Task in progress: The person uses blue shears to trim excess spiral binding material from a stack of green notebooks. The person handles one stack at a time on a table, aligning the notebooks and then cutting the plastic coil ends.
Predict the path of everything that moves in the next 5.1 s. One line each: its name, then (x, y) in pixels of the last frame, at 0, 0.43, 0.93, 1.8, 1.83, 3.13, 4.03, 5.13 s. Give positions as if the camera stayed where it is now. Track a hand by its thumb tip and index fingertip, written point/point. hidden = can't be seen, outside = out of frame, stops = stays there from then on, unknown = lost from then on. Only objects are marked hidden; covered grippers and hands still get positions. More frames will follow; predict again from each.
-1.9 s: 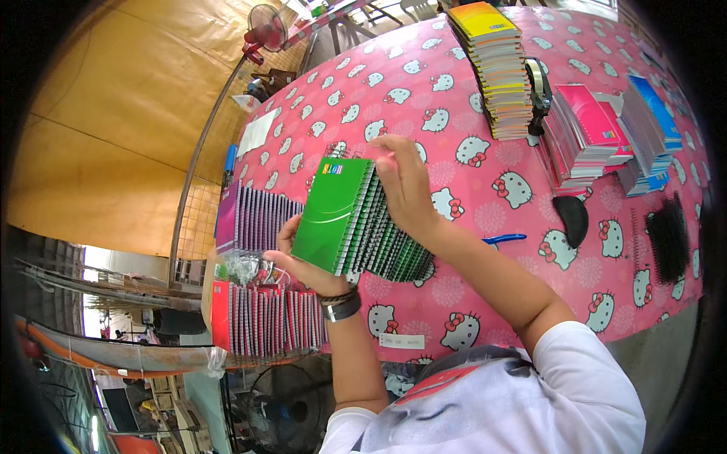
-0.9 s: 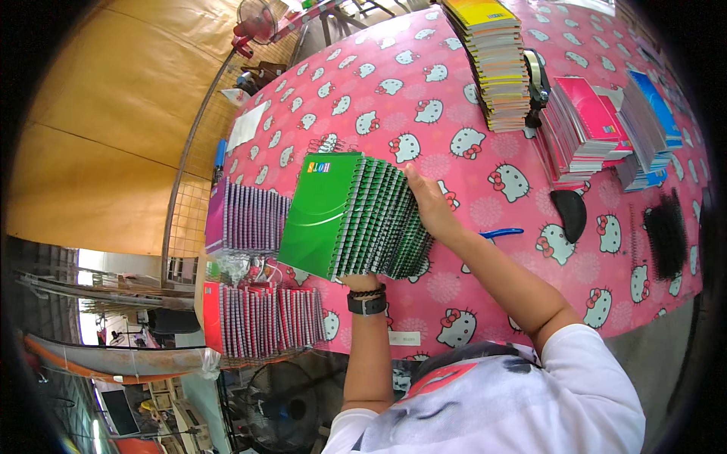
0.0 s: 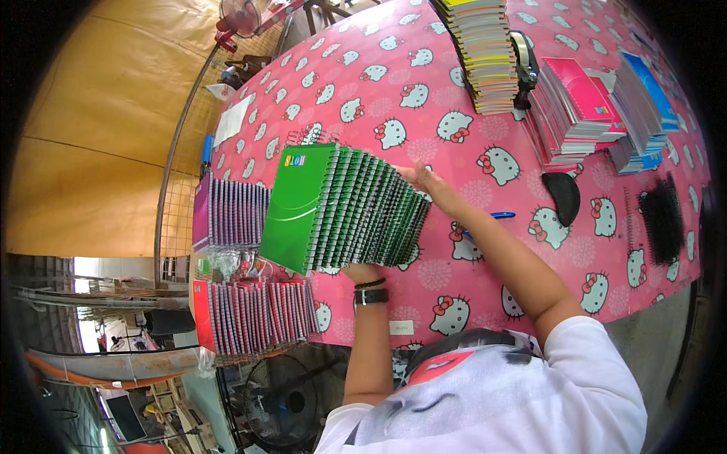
blue-handled shears: (488, 220) (488, 220) (488, 220) (488, 220) (488, 220) (488, 220) (488, 220) (468, 235)
left hand: (349, 238)/(345, 226) (367, 229)/(362, 219) (340, 238)/(340, 223) (296, 245)/(288, 221) (283, 252)/(282, 222) (284, 176)/(301, 163) (265, 180)/(302, 167) (341, 228)/(290, 132)
right hand: (411, 165)/(388, 178) (410, 174)/(396, 191) (393, 163)/(376, 184) (383, 160)/(361, 160) (383, 159)/(361, 156) (313, 252)/(294, 195) (366, 234)/(362, 177) (480, 252)/(476, 217)

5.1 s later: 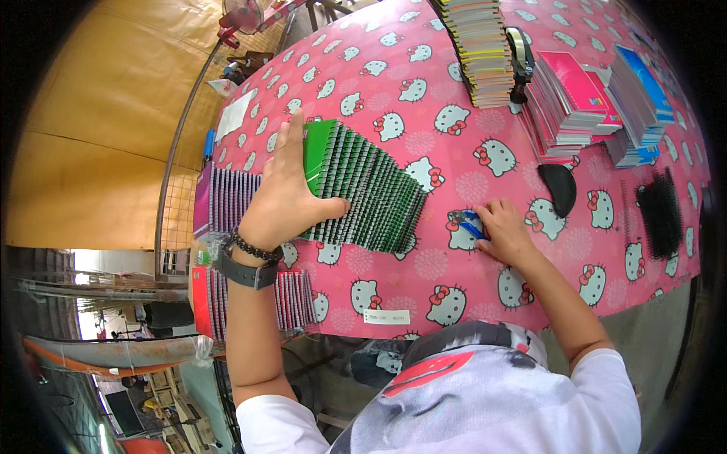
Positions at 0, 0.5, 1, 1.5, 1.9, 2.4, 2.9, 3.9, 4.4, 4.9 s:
blue-handled shears: (470, 225) (409, 236) (361, 238) (371, 242) (369, 249) (378, 252) (380, 255) (391, 257) (399, 254) (392, 245)
left hand: (346, 205)/(301, 112) (342, 184)/(289, 119) stops
right hand: (481, 242)/(479, 208) (417, 257)/(402, 217) (378, 254)/(349, 227) (385, 257)/(359, 226) (386, 274)/(358, 240) (388, 278)/(362, 243) (389, 270)/(371, 238) (393, 273)/(373, 253) (405, 265)/(384, 242) (408, 260)/(384, 237)

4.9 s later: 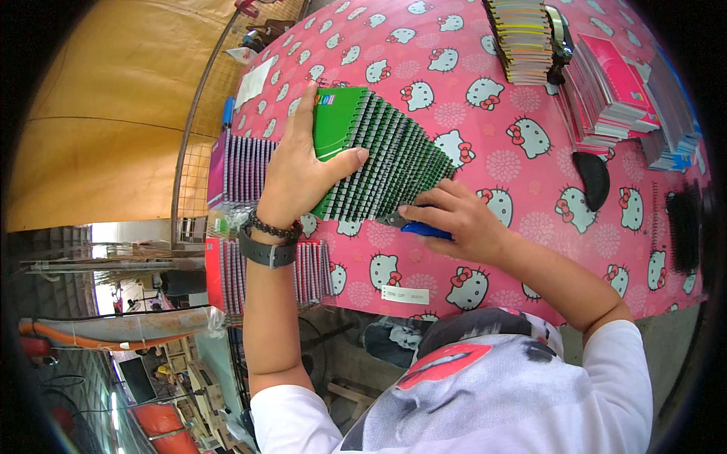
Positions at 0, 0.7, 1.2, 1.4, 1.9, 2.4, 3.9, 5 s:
stack of green spiral notebooks: (371, 157) (378, 164) (382, 168) (379, 169) (387, 168) (382, 160) (378, 160) hidden
blue-handled shears: (416, 225) (412, 232) (428, 245) (460, 259) (464, 238) (448, 240) (426, 233) (435, 233)
left hand: (364, 154)/(309, 86) (354, 153)/(314, 87) (344, 153)/(312, 87) (341, 153)/(307, 87) (352, 161)/(319, 95) (360, 160)/(324, 91) (358, 163)/(320, 93) unknown
right hand: (431, 240)/(407, 214) (414, 251)/(402, 224) (426, 262)/(426, 234) (458, 272)/(456, 244) (475, 261)/(473, 231) (459, 254)/(443, 224) (438, 247)/(423, 218) (444, 247)/(429, 220)

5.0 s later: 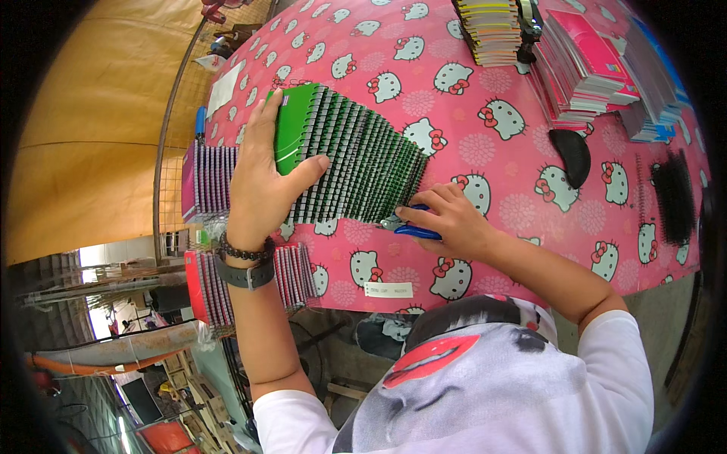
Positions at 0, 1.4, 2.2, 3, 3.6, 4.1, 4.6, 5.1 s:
blue-handled shears: (410, 225) (416, 222) (421, 226) (424, 228) (425, 227) (427, 223) (427, 224) (421, 225)
right hand: (421, 239)/(402, 212) (430, 238)/(409, 212) (431, 237)/(413, 213) (430, 245)/(415, 224) (432, 245)/(419, 227) (435, 237)/(420, 209) (431, 239)/(426, 216) (428, 238)/(427, 226)

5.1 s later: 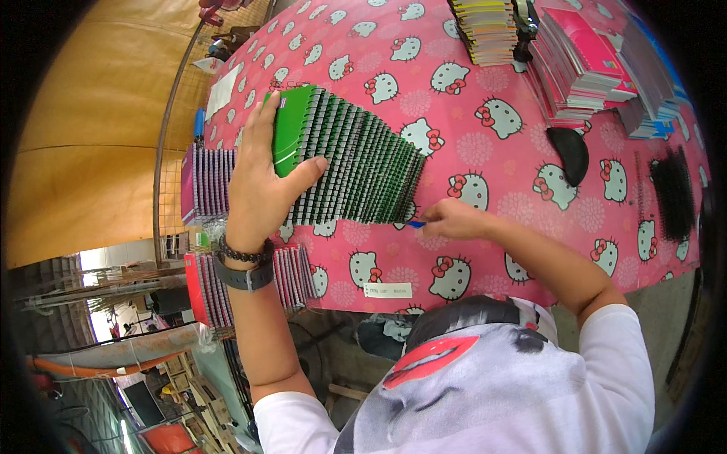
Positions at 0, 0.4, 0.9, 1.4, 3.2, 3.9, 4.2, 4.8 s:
stack of green spiral notebooks: (338, 157) (340, 157) (338, 157) (341, 157) (333, 151) (377, 144) (406, 119) (397, 111)
blue-handled shears: (419, 225) (425, 223) (423, 222) (424, 222) (443, 214) (505, 198) (519, 206) (501, 170)
right hand: (426, 238)/(425, 226) (434, 234)/(421, 213) (432, 236)/(422, 214) (433, 234)/(423, 215) (457, 215)/(459, 198) (519, 168)/(502, 171) (529, 174)/(516, 173) (496, 182)/(509, 154)

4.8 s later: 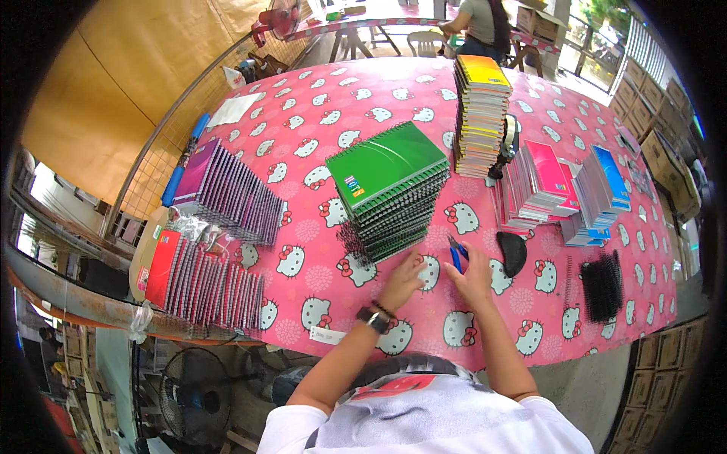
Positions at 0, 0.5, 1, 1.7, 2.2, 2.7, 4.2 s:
stack of green spiral notebooks: (389, 191) (389, 190) (378, 191) (377, 179) (378, 195) stops
blue-handled shears: (458, 253) (472, 265) (472, 265) (472, 265) (472, 255) hidden (454, 251)
left hand: (422, 282)/(422, 256) (346, 215)/(353, 219) (315, 181)/(338, 180) (329, 142)/(363, 142) (372, 301)/(357, 283) (385, 304)/(363, 278) (347, 258)/(324, 235)
right hand: (448, 267)/(464, 247) (400, 254)/(418, 240) (424, 215)/(439, 186) (389, 208)/(417, 163) (462, 264)/(473, 232) (410, 272)/(413, 244) (438, 262)/(445, 243)

